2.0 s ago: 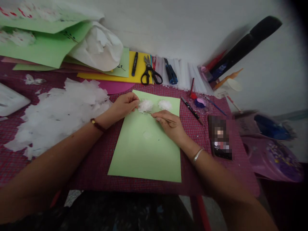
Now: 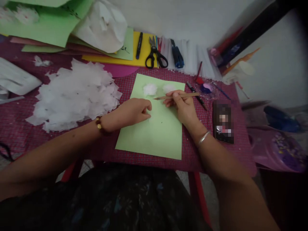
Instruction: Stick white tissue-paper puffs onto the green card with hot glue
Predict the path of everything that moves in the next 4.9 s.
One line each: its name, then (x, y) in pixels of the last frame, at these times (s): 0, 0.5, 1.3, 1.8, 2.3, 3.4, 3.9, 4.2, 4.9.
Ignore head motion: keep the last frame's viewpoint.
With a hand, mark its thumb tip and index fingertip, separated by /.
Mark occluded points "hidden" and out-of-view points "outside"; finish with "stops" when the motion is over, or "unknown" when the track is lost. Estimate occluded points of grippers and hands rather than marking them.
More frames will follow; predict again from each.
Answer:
thin wooden stick: (177, 96) (181, 93) (173, 99) (170, 94) (174, 92) (170, 100) (166, 100) (166, 102) (176, 98)
small white tissue piece: (152, 116) (151, 114) (158, 99) (146, 86) (151, 96) (151, 92) (149, 90) (150, 91) hidden
left hand: (148, 116)/(149, 112) (149, 115)/(147, 115) (157, 97)/(152, 101) (147, 87)/(143, 87) (149, 97)/(148, 100) (150, 94)/(147, 91) (146, 91)/(145, 90) (150, 93)/(145, 93) (113, 65)/(109, 69)
right hand: (173, 91)/(168, 95) (178, 88)/(171, 91) (165, 99)/(167, 100) (165, 93)/(160, 95) (167, 91)/(163, 92) (163, 98)/(158, 100) (161, 100)/(154, 98) (160, 101)/(153, 100) (170, 94)/(166, 98)

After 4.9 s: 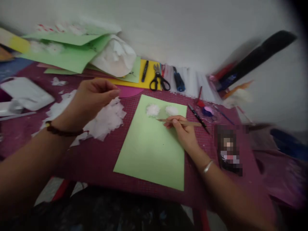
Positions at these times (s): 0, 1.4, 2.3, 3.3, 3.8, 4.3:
thin wooden stick: (179, 122) (177, 126) (170, 122) (171, 122) (171, 122) (164, 126)
small white tissue piece: hidden hidden (145, 104) (149, 116) (152, 114) (150, 112)
left hand: (122, 91)/(118, 93) (80, 115)/(80, 118) (146, 105)/(144, 105) (149, 114)/(148, 114) (149, 112)/(149, 112) (148, 108)/(147, 110)
right hand: (173, 118)/(169, 120) (167, 125)/(163, 125) (163, 122)/(158, 122) (166, 121)/(161, 121) (163, 121)/(158, 120) (160, 124)/(152, 122)

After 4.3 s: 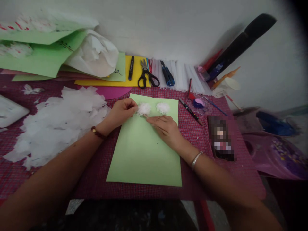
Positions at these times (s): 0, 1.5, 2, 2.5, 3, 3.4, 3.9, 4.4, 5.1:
thin wooden stick: (156, 125) (169, 118) (170, 119) (168, 119) (169, 123) (167, 123) (166, 124) (176, 110) (169, 113)
small white tissue piece: hidden hidden hidden (102, 104) (149, 121) (152, 124) (153, 126) (128, 95) (136, 107)
left hand: (138, 109)/(137, 111) (86, 77)/(89, 91) (92, 108)/(91, 111) (99, 111)/(99, 114) (151, 125)/(145, 122) (152, 128)/(151, 121) (151, 128)/(152, 121) (129, 99)/(126, 100) (137, 106)/(130, 106)
right hand: (152, 124)/(144, 123) (163, 115)/(159, 118) (161, 116)/(158, 120) (160, 116)/(157, 119) (158, 123)/(159, 123) (155, 125)/(161, 123) (154, 124)/(161, 124) (169, 107)/(162, 112) (158, 112)/(155, 113)

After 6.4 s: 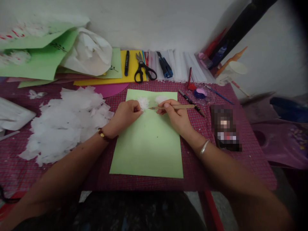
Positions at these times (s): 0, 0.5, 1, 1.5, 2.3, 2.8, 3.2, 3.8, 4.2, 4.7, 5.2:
thin wooden stick: (171, 107) (163, 114) (161, 114) (161, 115) (155, 122) (155, 124) (163, 118) (168, 113) (166, 114) (168, 112) (169, 109)
left hand: (140, 112)/(138, 115) (141, 110)/(139, 113) (138, 114)/(139, 110) (138, 112)/(138, 111) (137, 119)/(136, 111) (141, 113)/(136, 111) (140, 107)/(135, 109) unknown
right hand: (163, 103)/(159, 108) (154, 113)/(150, 115) (155, 114)/(149, 114) (156, 114)/(151, 115) (153, 123)/(143, 120) (152, 123)/(144, 119) (158, 117)/(152, 116) (161, 109)/(156, 116) (159, 112)/(154, 120) (161, 107)/(157, 113) (163, 104)/(158, 110)

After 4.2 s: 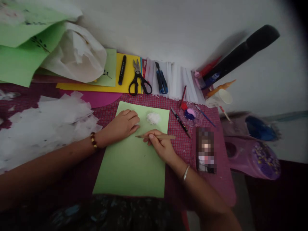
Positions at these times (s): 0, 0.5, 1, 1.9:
thin wooden stick: (156, 137) (158, 134) (159, 130) (149, 137)
left hand: (139, 126)/(137, 125) (132, 108)/(135, 100) (137, 117)/(135, 115) (133, 121)/(134, 116)
right hand: (150, 135)/(144, 140) (152, 131)/(148, 132) (154, 127)/(149, 128) (145, 136)/(140, 133)

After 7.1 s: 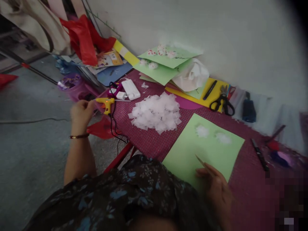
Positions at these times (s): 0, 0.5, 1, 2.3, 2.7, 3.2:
thin wooden stick: (208, 169) (234, 188) (240, 181) stops
yellow hot glue gun: (106, 103) (135, 119) (177, 141) (218, 173) (214, 173) (214, 173)
right hand: (217, 176)/(206, 166) (229, 189)/(223, 179) (211, 191)/(225, 167) (208, 173)/(211, 170) (206, 173)/(209, 171) (206, 174)/(209, 172)

